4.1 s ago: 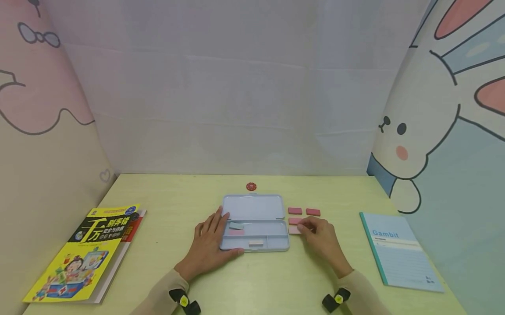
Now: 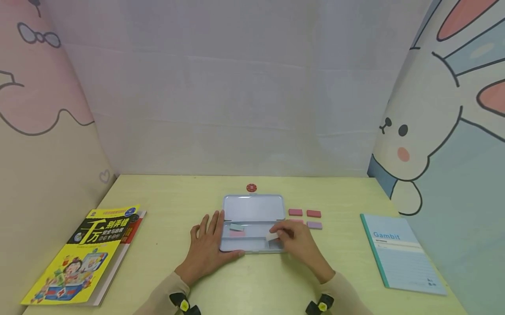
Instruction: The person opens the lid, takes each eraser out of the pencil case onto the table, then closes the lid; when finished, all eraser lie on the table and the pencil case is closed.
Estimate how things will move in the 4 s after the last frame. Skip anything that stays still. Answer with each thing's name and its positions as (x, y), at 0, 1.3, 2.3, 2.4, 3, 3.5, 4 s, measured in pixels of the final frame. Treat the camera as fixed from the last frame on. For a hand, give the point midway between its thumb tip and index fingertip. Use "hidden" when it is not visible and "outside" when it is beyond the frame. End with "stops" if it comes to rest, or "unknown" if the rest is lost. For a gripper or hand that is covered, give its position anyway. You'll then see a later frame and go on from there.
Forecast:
white eraser: (272, 235) (313, 233) stops
right hand: (274, 233) (307, 230) (317, 233) (317, 233) (311, 226) (294, 222) (269, 223)

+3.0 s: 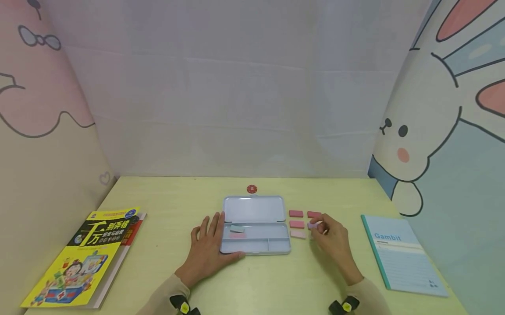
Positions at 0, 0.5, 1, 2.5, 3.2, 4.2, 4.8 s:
pink eraser: (238, 235) (238, 235) (238, 235) (237, 235) (250, 234) (287, 237) (299, 241)
right hand: (311, 227) (294, 223) (270, 224) (241, 232) (252, 232) (289, 234) (301, 237)

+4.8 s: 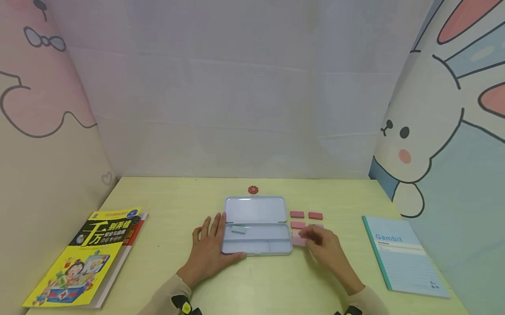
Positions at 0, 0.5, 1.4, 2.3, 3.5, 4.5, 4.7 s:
mint green eraser: (238, 229) (238, 229) (238, 229) (238, 229) (237, 230) (249, 232) (258, 232)
right hand: (303, 238) (304, 245) (297, 245) (266, 230) (242, 231) (254, 231) (262, 229)

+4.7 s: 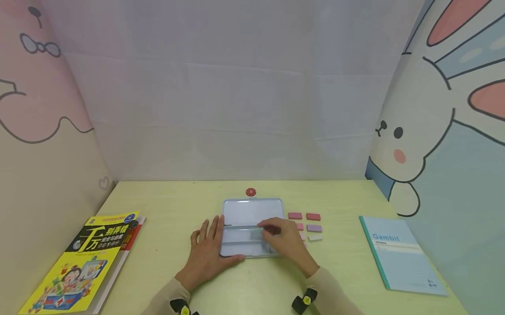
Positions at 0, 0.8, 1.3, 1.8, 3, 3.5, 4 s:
mint green eraser: (256, 234) (287, 236) (309, 241) (315, 245) stops
right hand: (260, 231) (292, 233) (312, 237) (317, 241) (320, 241) (311, 217) (293, 198)

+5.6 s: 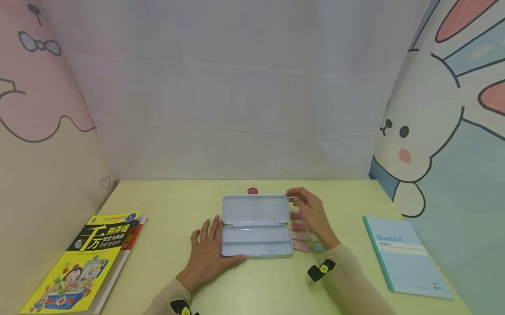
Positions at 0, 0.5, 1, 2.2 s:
light blue pencil case: (256, 227) (256, 234) stops
right hand: (290, 196) (291, 202) (285, 223) (284, 235)

